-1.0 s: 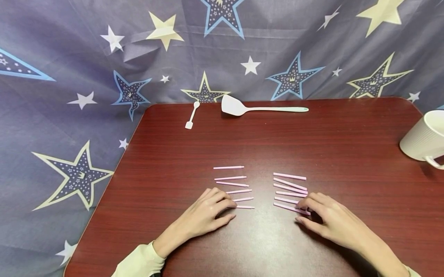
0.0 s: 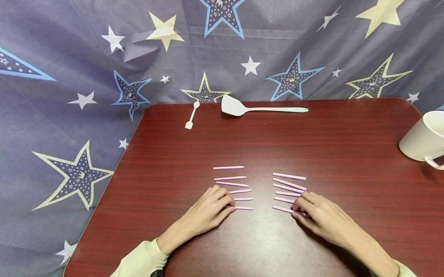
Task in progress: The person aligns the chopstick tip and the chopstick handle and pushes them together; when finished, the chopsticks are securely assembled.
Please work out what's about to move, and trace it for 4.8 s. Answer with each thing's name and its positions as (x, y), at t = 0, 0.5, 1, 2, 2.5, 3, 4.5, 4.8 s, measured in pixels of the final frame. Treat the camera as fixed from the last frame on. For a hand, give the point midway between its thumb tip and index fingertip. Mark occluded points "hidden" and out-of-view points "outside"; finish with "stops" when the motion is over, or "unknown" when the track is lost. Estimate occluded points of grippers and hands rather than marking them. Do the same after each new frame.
pink chopstick tip: (238, 208) (238, 208) (238, 207) (237, 204) (237, 199) (235, 192) (236, 180) (237, 179)
pink chopstick handle: (290, 211) (290, 211) (290, 210) (293, 204) (294, 196) (293, 191) (282, 184) (278, 184)
left hand: (230, 207) (230, 207) (229, 206) (229, 202) (227, 197) (225, 191) (225, 178) (226, 177)
right hand: (288, 212) (288, 211) (289, 210) (294, 205) (296, 199) (295, 193) (283, 185) (279, 185)

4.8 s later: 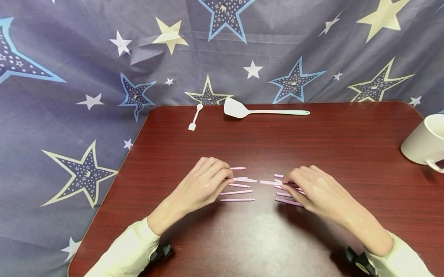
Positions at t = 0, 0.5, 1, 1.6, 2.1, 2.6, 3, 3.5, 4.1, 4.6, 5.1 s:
pink chopstick tip: (239, 179) (240, 179) (241, 179) (240, 178) (238, 176) (244, 166) (251, 160) (253, 155) stops
pink chopstick handle: (279, 184) (277, 184) (277, 184) (277, 184) (276, 184) (268, 189) (264, 191) (260, 192) stops
left hand: (227, 177) (229, 177) (228, 176) (228, 175) (231, 176) (237, 158) (247, 153) (250, 149) stops
right hand: (279, 185) (277, 185) (277, 186) (277, 185) (274, 186) (265, 193) (260, 197) (254, 197) stops

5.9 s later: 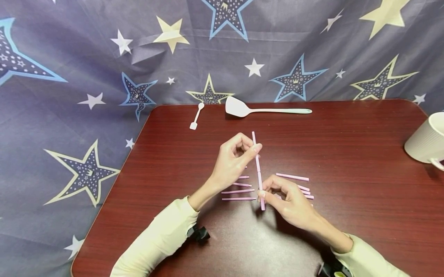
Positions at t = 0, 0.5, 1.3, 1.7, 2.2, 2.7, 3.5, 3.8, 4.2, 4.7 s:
pink chopstick tip: (257, 153) (257, 152) (256, 151) (251, 144) (249, 143) (247, 139) (250, 129) stops
pink chopstick handle: (261, 191) (260, 191) (258, 189) (254, 181) (251, 180) (250, 175) (252, 160) (253, 156) (251, 155) (250, 154)
left hand: (253, 149) (253, 148) (254, 146) (249, 133) (247, 130) (243, 126) (244, 114) (242, 113) (242, 114) (242, 116)
right hand: (255, 193) (255, 193) (251, 191) (248, 195) (246, 196) (246, 191) (251, 176) (251, 172) (249, 169) (249, 168)

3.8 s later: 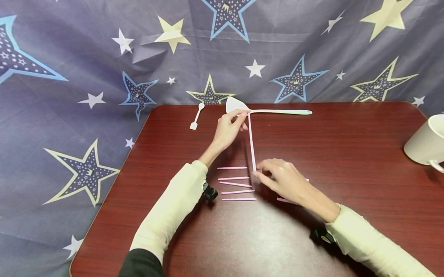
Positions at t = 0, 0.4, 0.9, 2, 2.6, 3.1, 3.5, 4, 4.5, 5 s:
left hand: (243, 113) (242, 114) (242, 117) (239, 122) (238, 123) (236, 124) (237, 125) (238, 123) (242, 121) (238, 154)
right hand: (251, 172) (249, 170) (249, 168) (250, 165) (248, 163) (248, 161) (247, 160) (248, 160) (261, 163) (280, 176)

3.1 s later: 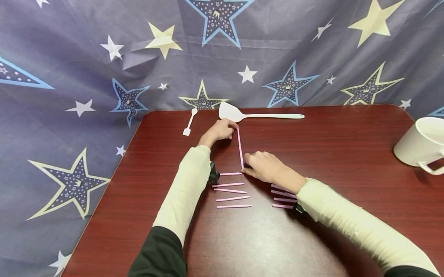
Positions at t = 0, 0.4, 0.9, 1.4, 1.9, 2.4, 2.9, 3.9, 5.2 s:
left hand: (230, 130) (231, 130) (231, 128) (235, 127) (232, 160) (221, 193) (221, 206) (219, 208) (217, 201)
right hand: (242, 166) (242, 165) (242, 166) (255, 168) (275, 182) (292, 194) (289, 207) (286, 210) (291, 207)

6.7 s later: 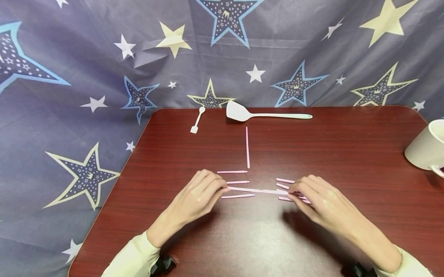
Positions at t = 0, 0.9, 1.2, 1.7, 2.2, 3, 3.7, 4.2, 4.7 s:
pink chopstick tip: (245, 189) (244, 190) (244, 190) (241, 180) (259, 165) (262, 159) (261, 160) (261, 160) (256, 150)
pink chopstick handle: (281, 192) (280, 194) (280, 194) (271, 201) (265, 201) (262, 198) (264, 198) (263, 198) (257, 189)
left hand: (222, 186) (223, 187) (224, 188) (228, 170) (253, 152) (260, 146) (257, 147) (258, 147) (253, 134)
right hand: (284, 194) (283, 195) (281, 196) (269, 206) (260, 207) (256, 204) (258, 202) (257, 202) (253, 204)

